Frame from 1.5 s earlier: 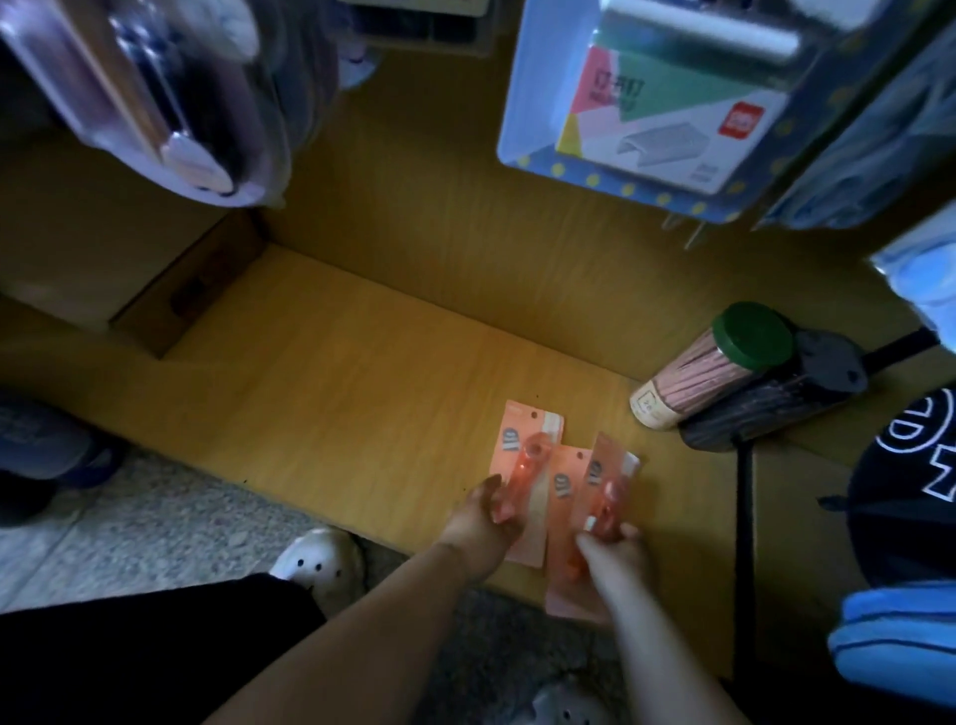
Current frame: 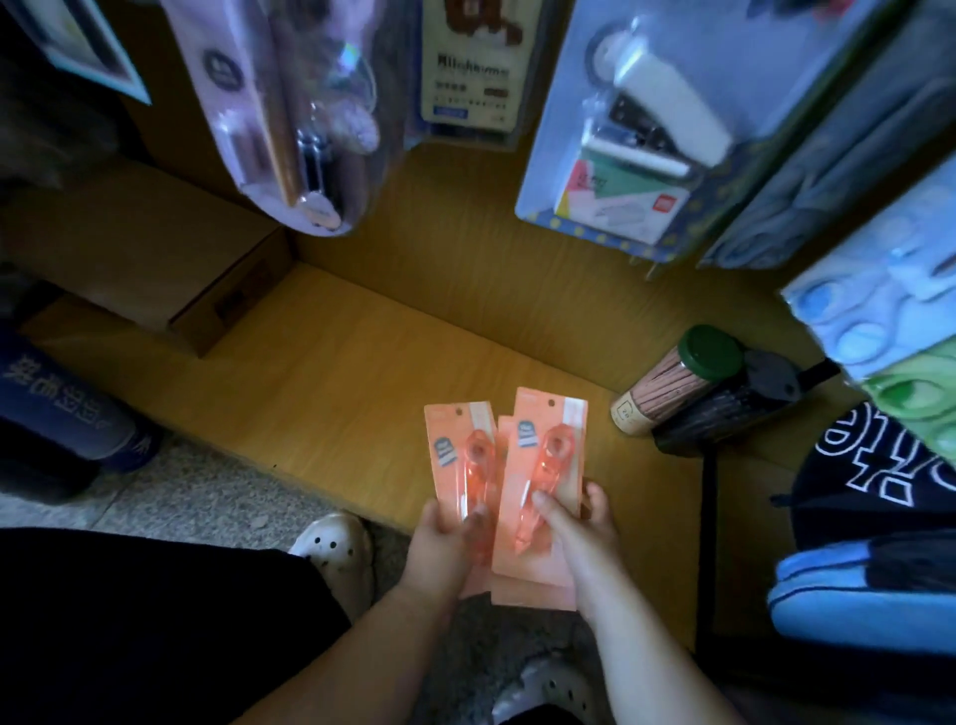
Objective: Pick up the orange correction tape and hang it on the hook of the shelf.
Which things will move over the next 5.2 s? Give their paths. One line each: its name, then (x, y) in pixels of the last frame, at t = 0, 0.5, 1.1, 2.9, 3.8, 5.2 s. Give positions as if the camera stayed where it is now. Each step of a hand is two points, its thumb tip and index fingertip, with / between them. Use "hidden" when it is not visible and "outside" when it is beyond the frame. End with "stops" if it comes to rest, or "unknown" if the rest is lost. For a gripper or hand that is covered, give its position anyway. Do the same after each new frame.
orange correction tape pack: (541, 486) (662, 586) hidden hidden hidden hidden
orange correction tape pack: (505, 511) (546, 652) hidden hidden hidden hidden
orange correction tape pack: (466, 493) (436, 606) hidden hidden hidden hidden
left hand: (482, 504)/(476, 504) (462, 614)/(478, 585) unknown
right hand: (531, 492)/(561, 472) (622, 622)/(638, 549) unknown

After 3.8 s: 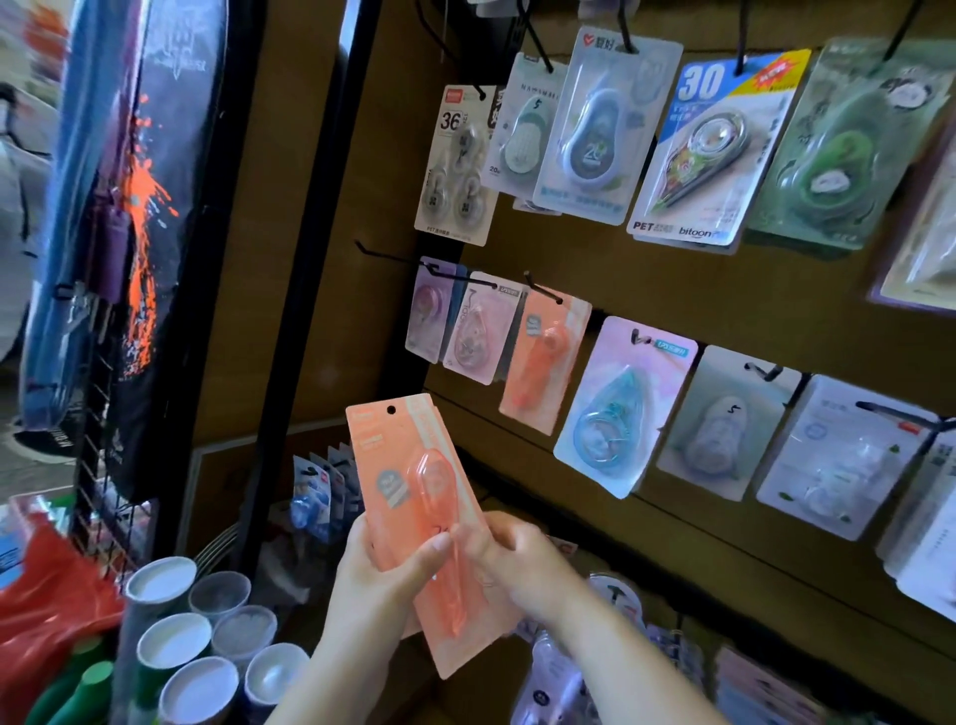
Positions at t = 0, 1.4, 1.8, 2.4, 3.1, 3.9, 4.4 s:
orange correction tape pack: hidden (549, 373) (527, 357) (559, 323) hidden hidden hidden
orange correction tape pack: hidden (414, 514) (428, 511) (499, 398) (510, 369) (520, 371) (521, 365)

